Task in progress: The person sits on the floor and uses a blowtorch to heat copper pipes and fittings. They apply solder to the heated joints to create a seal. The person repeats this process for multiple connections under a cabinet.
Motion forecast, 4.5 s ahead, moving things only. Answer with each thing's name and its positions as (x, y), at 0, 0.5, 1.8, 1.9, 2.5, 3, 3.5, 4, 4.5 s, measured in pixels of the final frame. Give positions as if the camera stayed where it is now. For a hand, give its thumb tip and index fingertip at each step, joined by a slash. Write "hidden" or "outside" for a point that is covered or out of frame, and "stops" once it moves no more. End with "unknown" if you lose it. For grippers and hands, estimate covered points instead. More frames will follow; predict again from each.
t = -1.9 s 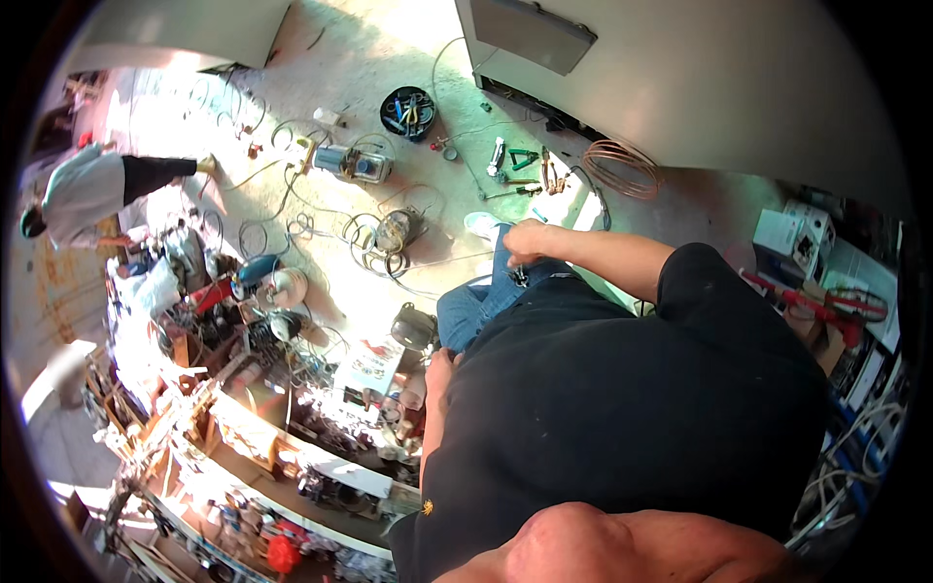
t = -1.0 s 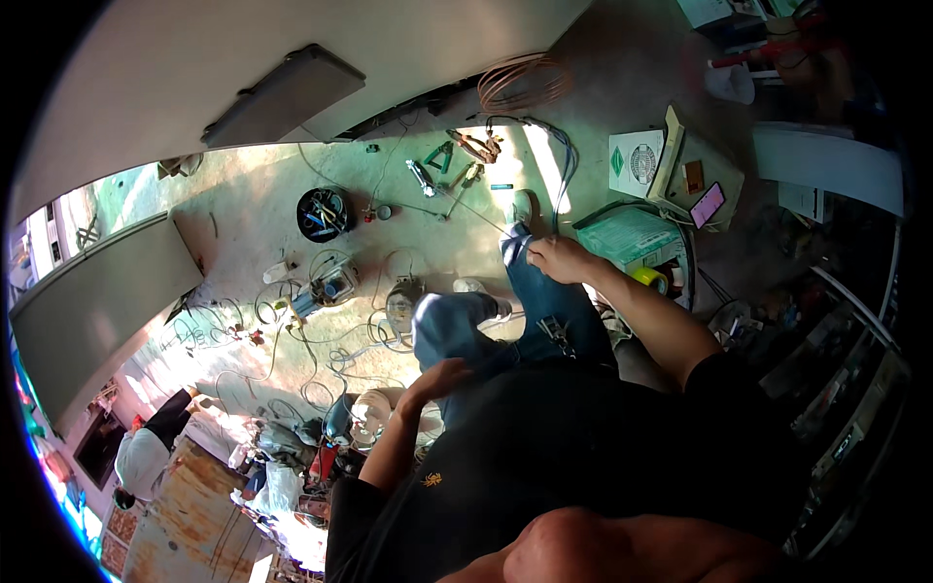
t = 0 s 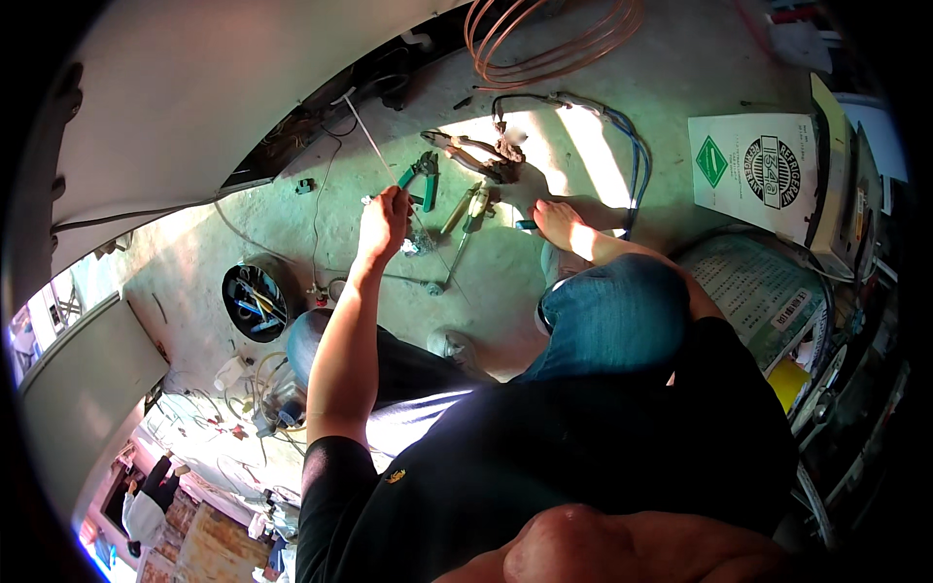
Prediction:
gas blowtorch with blue hoses: (571, 101) (571, 101) (553, 135) (545, 135) (545, 135) (528, 144) (488, 164) (505, 147) (521, 148)
blue lighter: (526, 224) (470, 193) (303, 166) (299, 163) (345, 140) (332, 139) (319, 165) (354, 223) (374, 253)
thin brazing rod: (372, 141) (404, 154) stops
left hand: (404, 192)/(406, 202) (472, 196)/(483, 201) (324, 165)/(336, 153) (312, 161)/(322, 147) (365, 133)/(368, 128) (361, 143)/(371, 132) (354, 134)/(367, 168) (439, 199)/(427, 197) (429, 206)/(420, 209)
right hand: (538, 223)/(539, 213) (486, 215)/(484, 210) (559, 152)/(556, 129) (556, 155)/(544, 137) (558, 131)/(533, 133) (553, 120)/(524, 152) (519, 120)/(491, 169) (527, 104)/(493, 149) (533, 124)/(503, 156)

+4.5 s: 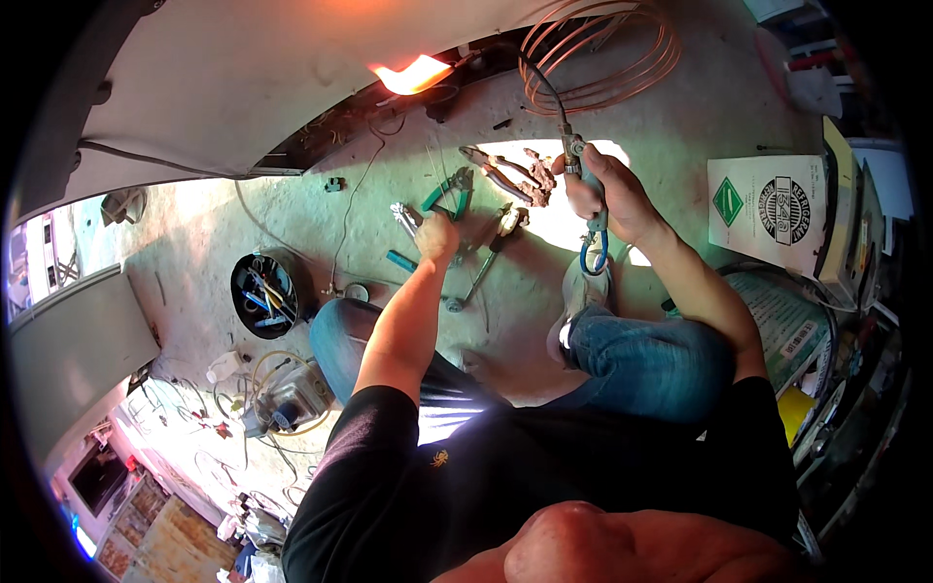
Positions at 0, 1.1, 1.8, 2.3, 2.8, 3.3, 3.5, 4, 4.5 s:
gas blowtorch with blue hoses: (580, 160) (598, 113) (561, 160) (558, 160) (561, 160) (444, 183) (397, 192) (398, 127) (392, 113)
thin brazing rod: (442, 169) (474, 161) (449, 170) stops
left hand: (456, 222)/(446, 225) (471, 219)/(470, 217) (518, 220)/(516, 207) (535, 212)/(532, 190) (537, 212)/(531, 185) (453, 192)/(465, 188) (410, 198)/(420, 199) (416, 135)/(394, 138) (414, 115)/(389, 120)
right hand: (589, 142)/(555, 170) (586, 93)/(578, 139) (543, 173)/(543, 180) (545, 169)/(543, 177) (550, 169)/(546, 169) (511, 230)/(493, 188) (539, 202)/(537, 188) (521, 191)/(518, 181) (516, 191)/(513, 175)

